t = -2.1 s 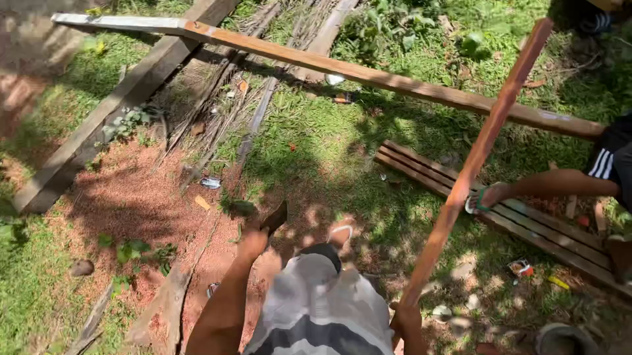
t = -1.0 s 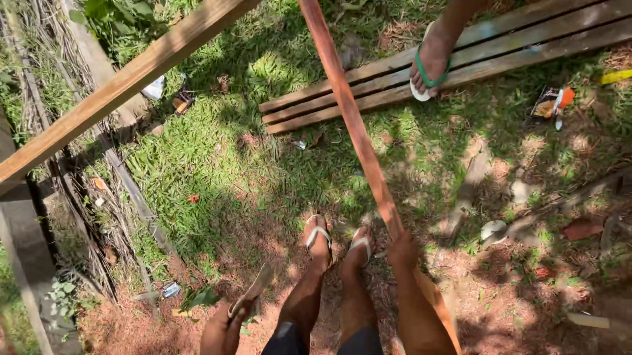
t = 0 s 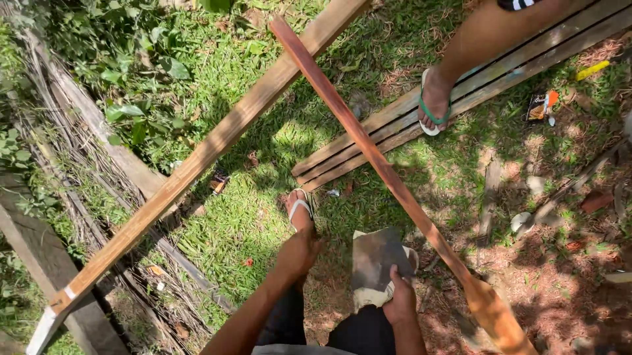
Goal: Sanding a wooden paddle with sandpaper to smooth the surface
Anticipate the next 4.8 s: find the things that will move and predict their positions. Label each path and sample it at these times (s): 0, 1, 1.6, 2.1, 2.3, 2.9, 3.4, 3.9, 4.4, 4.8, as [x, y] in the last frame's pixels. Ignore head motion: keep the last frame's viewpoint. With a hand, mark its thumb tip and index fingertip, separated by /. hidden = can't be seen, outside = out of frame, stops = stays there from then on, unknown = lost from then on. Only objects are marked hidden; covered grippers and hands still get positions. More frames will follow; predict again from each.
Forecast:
wooden paddle: [420, 219] [411, 243] [482, 209] [452, 243] [411, 254] [375, 271] [375, 279] [383, 278] [365, 294] [362, 256]
dark sandpaper sheet: [379, 264] [297, 250] [331, 174] [326, 232] [306, 232] [280, 218] [277, 216] [266, 229] [239, 246] [232, 244]
left hand: [319, 245]/[312, 237] [281, 96]/[294, 85] [296, 59]/[304, 59] [306, 82]/[313, 79] [307, 102]/[315, 98] [302, 122]/[306, 116] [307, 119]/[310, 116] [316, 163]/[333, 161] [319, 161]/[332, 163] [312, 135]/[329, 137]
right hand: [395, 268]/[391, 260] [302, 264]/[293, 260] [323, 189]/[313, 182] [298, 238]/[296, 226] [292, 239]/[294, 230] [271, 221]/[278, 217] [269, 218]/[268, 211] [252, 230]/[246, 217] [223, 249]/[220, 236] [215, 247]/[212, 234]

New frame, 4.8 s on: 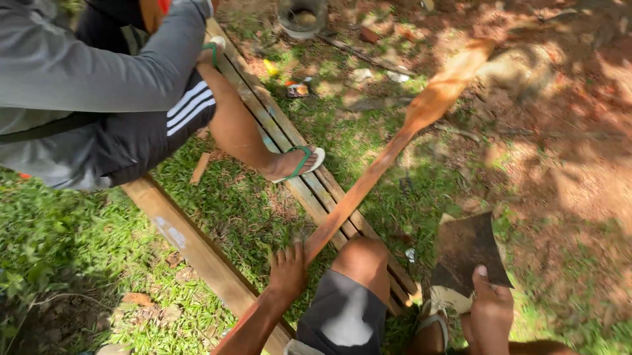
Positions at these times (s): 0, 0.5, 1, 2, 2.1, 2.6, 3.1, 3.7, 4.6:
wooden paddle: [383, 163] [372, 155] [347, 182] [352, 213] [353, 199] [352, 204] [361, 210] [354, 205] [356, 186]
dark sandpaper sheet: [466, 256] [455, 259] [424, 245] [424, 252] [425, 240] [445, 234] [414, 237] [408, 247] [415, 245]
left hand: [303, 264]/[296, 243] [323, 251]/[323, 238] [284, 317]/[291, 305] [339, 246]/[331, 240] [341, 240]/[333, 237] [328, 248]/[321, 234] [328, 242]/[325, 236] [339, 225]/[335, 223] [343, 216]/[328, 206]
right hand: [485, 272]/[476, 289] [471, 277]/[466, 298] [439, 260]/[435, 284] [438, 250]/[436, 270] [439, 251]/[434, 272] [455, 245]/[452, 266] [416, 237]/[423, 224] [420, 242]/[424, 244] [435, 244]/[430, 246]

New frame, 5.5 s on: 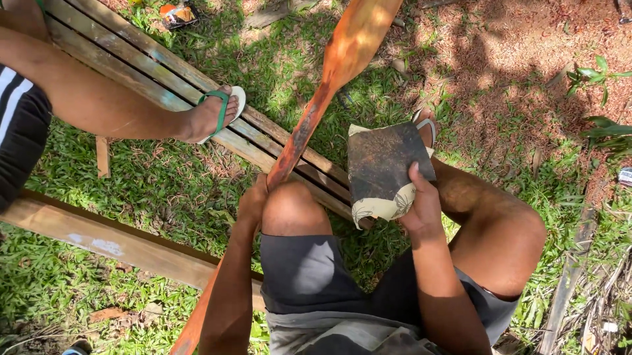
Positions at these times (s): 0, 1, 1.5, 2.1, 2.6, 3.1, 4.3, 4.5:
wooden paddle: [298, 140] [288, 157] [289, 152] [297, 126] [298, 131] [299, 123] [303, 144] [319, 125]
dark sandpaper sheet: [385, 168] [315, 80] [324, 84] [280, 165] [268, 168] [272, 165] [333, 74] [287, 168]
left hand: [268, 191]/[269, 190] [264, 213]/[249, 214] [256, 210]/[259, 220] [249, 200]/[248, 211] [266, 206]/[247, 208] [255, 199]/[246, 207] [268, 218]/[259, 206] [272, 223]/[261, 208]
right hand: [419, 163]/[405, 160] [298, 108]/[297, 88] [315, 116]/[307, 97] [280, 182]/[272, 161] [274, 191]/[262, 167] [276, 183]/[256, 171] [311, 102]/[313, 80] [281, 186]/[275, 168]

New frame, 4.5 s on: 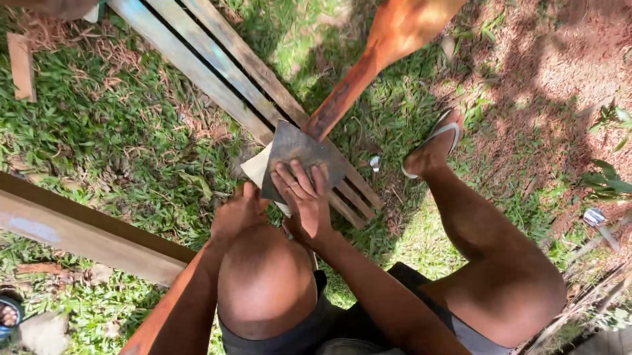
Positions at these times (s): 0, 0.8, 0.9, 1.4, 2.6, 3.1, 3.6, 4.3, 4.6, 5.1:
wooden paddle: [331, 111] [323, 113] [317, 130] [312, 112] [306, 116] [273, 124] [273, 117] [271, 119] [273, 119] [308, 100]
dark sandpaper sheet: [294, 166] [404, 28] [371, 80] [375, 42] outside outside outside outside [383, 9] [370, 13]
left hand: [260, 219]/[249, 200] [260, 217]/[248, 198] [264, 219]/[251, 199] [253, 215]/[241, 202] outside [307, 89]/[287, 60] [312, 92]/[295, 64] [313, 91]/[294, 65] [309, 90]/[295, 72] [333, 99]/[296, 81]
right hand: [284, 187]/[279, 163] [379, 61]/[380, 37] [354, 101]/[362, 103] [355, 52]/[373, 26] outside [369, 4]/outside [384, 20]/outside outside [381, 44]/[364, 17] [364, 48]/[346, 22]

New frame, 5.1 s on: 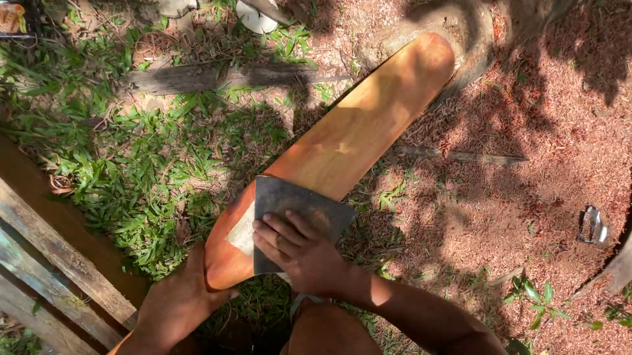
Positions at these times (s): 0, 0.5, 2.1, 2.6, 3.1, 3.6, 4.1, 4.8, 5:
wooden paddle: [202, 286] [198, 288] hidden [208, 291] [203, 291] [116, 349] [124, 348] [212, 285] [213, 281]
dark sandpaper sheet: [294, 223] [303, 214] [333, 215] [333, 225] [316, 224] [304, 215] [306, 198] [374, 120] [483, 22]
left hand: [233, 293]/[202, 249] [222, 277]/[195, 250] unknown
right hand: [276, 262]/[257, 233] [287, 255]/[266, 227] [309, 261]/[301, 226] [304, 268]/[297, 233] [296, 261]/[279, 235] [294, 234]/[282, 202] [284, 218]/[287, 189] [357, 147]/[351, 124] [468, 37]/[466, 31]

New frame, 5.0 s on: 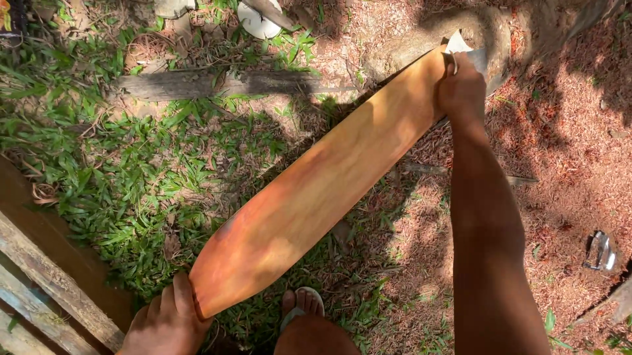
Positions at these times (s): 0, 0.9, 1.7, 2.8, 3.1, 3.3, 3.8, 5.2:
wooden paddle: [200, 301] outside outside outside outside outside outside outside
dark sandpaper sheet: [464, 54] [310, 179] [318, 159] [277, 246] [412, 125] [296, 241] [326, 211] [334, 222]
left hand: [198, 293]/[174, 269] [191, 284]/[174, 267] [207, 282]/[183, 257] [184, 282]/[177, 260] [185, 281]/[177, 255] [187, 282]/[176, 257] [181, 289]/[171, 261] [233, 293]/[208, 253]
right hand: [451, 67]/[449, 61] [306, 203]/[288, 185] [301, 176]/[289, 160] [279, 258]/[255, 231] [393, 144]/[390, 126] [301, 258]/[278, 234] [316, 232]/[309, 205] [343, 266]/[333, 236]

